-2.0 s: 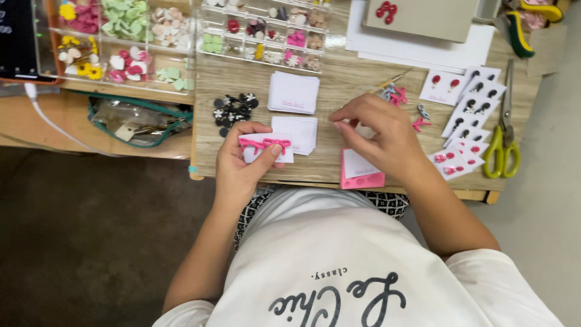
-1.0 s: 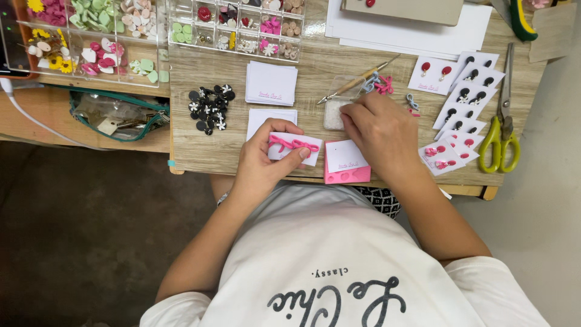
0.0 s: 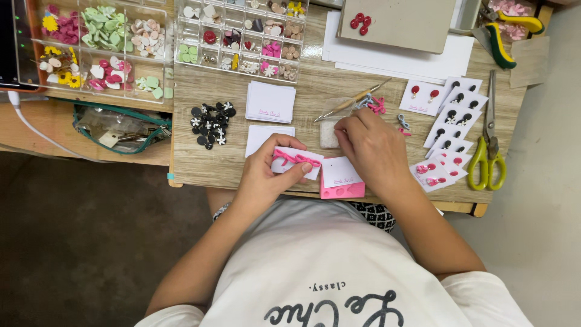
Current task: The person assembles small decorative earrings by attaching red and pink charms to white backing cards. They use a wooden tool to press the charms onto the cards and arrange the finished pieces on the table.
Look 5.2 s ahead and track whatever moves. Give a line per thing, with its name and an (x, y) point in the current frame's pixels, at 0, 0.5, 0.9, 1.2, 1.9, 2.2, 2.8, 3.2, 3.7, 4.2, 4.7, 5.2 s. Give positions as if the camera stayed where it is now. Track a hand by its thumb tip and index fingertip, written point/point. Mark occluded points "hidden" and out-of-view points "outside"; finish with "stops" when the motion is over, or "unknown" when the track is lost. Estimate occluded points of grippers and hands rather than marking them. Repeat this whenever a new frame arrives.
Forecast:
white card with pink bow earrings: (297, 163) (307, 165) (325, 175) (328, 172) (329, 171) (330, 168) (326, 157) (326, 158) (325, 157) (327, 154) (335, 170) (340, 182)
left hand: (309, 167)/(302, 150) (315, 167)/(309, 150) (332, 178)/(327, 161) (334, 175)/(330, 159) (342, 176)/(339, 159) (342, 175)/(338, 157) (334, 162)/(329, 145) (339, 172)/(329, 141) (335, 168)/(324, 147) (341, 162)/(327, 146) (351, 185)/(342, 167) (352, 196)/(345, 179)
right hand: (341, 130)/(343, 130) (346, 137)/(346, 131) (343, 153)/(341, 146) (349, 155)/(343, 152) (351, 155)/(354, 150) (350, 154)/(355, 153) (353, 159)/(354, 158) (352, 160)/(354, 161) (350, 161)/(354, 162) (356, 157)/(358, 155) (364, 160)/(362, 159) (358, 173)/(355, 173)

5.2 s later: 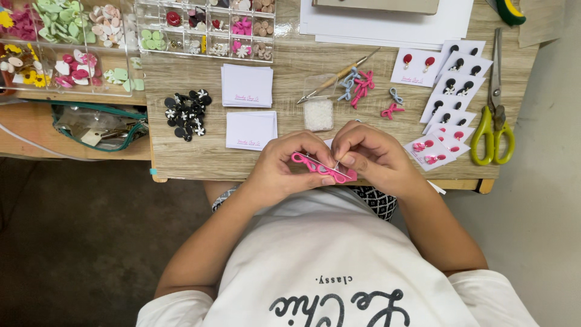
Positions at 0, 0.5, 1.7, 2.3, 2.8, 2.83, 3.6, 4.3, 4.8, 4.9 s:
white card with pink bow earrings: (322, 167) (322, 169) (310, 177) (275, 195) (271, 200) (271, 199) (290, 144) (282, 142) (297, 142) (299, 143)
left hand: (334, 182)/(327, 164) (334, 182)/(327, 164) (319, 193)/(316, 170) (285, 209)/(278, 185) (279, 217)/(274, 193) (281, 215)/(275, 191) (296, 153)/(288, 126) (268, 136)/(280, 122) (284, 140)/(280, 124) (285, 143)/(281, 128)
right hand: (341, 156)/(339, 156) (338, 161)/(337, 160) (325, 181)/(329, 175) (287, 199)/(293, 190) (283, 207)/(285, 198) (284, 206)/(286, 198) (330, 116)/(328, 113) (320, 113)/(322, 113) (330, 119)/(332, 119) (333, 119)/(335, 119)

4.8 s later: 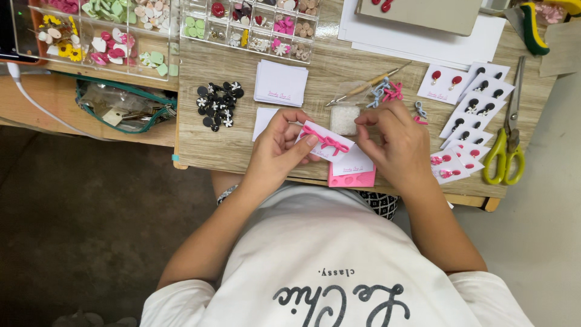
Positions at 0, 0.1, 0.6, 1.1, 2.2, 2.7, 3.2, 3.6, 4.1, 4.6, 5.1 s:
white card with pink bow earrings: (326, 143) (328, 144) (357, 171) (360, 178) (355, 175) (353, 160) (378, 147) (412, 140) (442, 149) (448, 111) (450, 104)
left hand: (314, 139)/(310, 123) (315, 142)/(311, 128) (346, 173)/(348, 160) (350, 178)/(351, 164) (340, 179)/(336, 164) (342, 175)/(331, 163) (372, 148)/(378, 127) (408, 148)/(415, 121) (443, 167)/(455, 130) (444, 127)/(469, 90) (437, 115)/(475, 79)
right hand: (360, 124)/(362, 124) (363, 123)/(366, 124) (361, 153)/(360, 150) (360, 162)/(358, 159) (388, 152)/(385, 149) (391, 169)/(388, 166) (442, 154)/(441, 150) (475, 163)/(472, 160) (504, 167)/(502, 166) (514, 154)/(511, 154) (512, 145)/(510, 145)

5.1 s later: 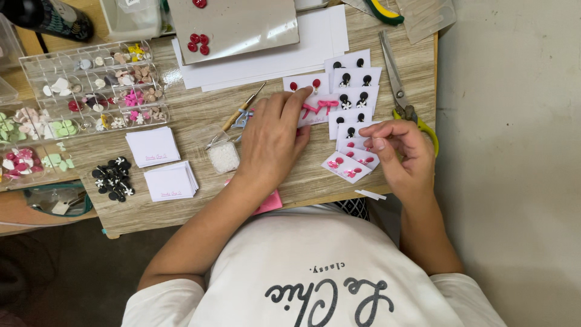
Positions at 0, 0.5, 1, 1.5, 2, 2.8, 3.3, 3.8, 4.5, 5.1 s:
white backing card with pink lettering: (252, 191) (252, 191) (252, 191) (252, 191) (252, 186) (232, 175) (254, 173) (254, 180) (260, 176) (258, 174)
light blue bow earring: (265, 153) (265, 153) (265, 153) (265, 153) (265, 153) (270, 167) (268, 179) (243, 195) (242, 179) (241, 178)
left hand: (302, 128)/(307, 89) (272, 142)/(261, 110) (191, 172)/(182, 157) (204, 191)/(203, 186) (235, 209)/(221, 181) (211, 190)/(206, 184) (231, 195)/(230, 174) (229, 205)/(234, 178) (230, 191)/(234, 171) (235, 193)/(236, 170)
right hand: (376, 138)/(378, 137) (346, 152)/(348, 152) (282, 161)/(287, 157) (275, 165)/(276, 165) (272, 163)/(277, 161) (267, 168)/(256, 149) (266, 188)/(267, 175) (240, 197)/(238, 195) (303, 147)/(303, 143) (291, 135)/(296, 135)

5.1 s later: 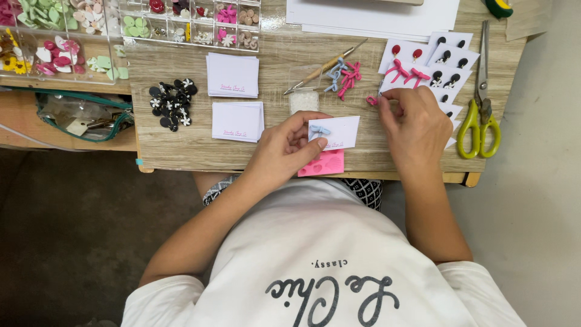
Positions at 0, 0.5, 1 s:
light blue bow earring: (379, 93) (376, 89) (349, 123)
right hand: (382, 99)/(387, 100) (382, 97)/(387, 98) (351, 134)/(360, 125)

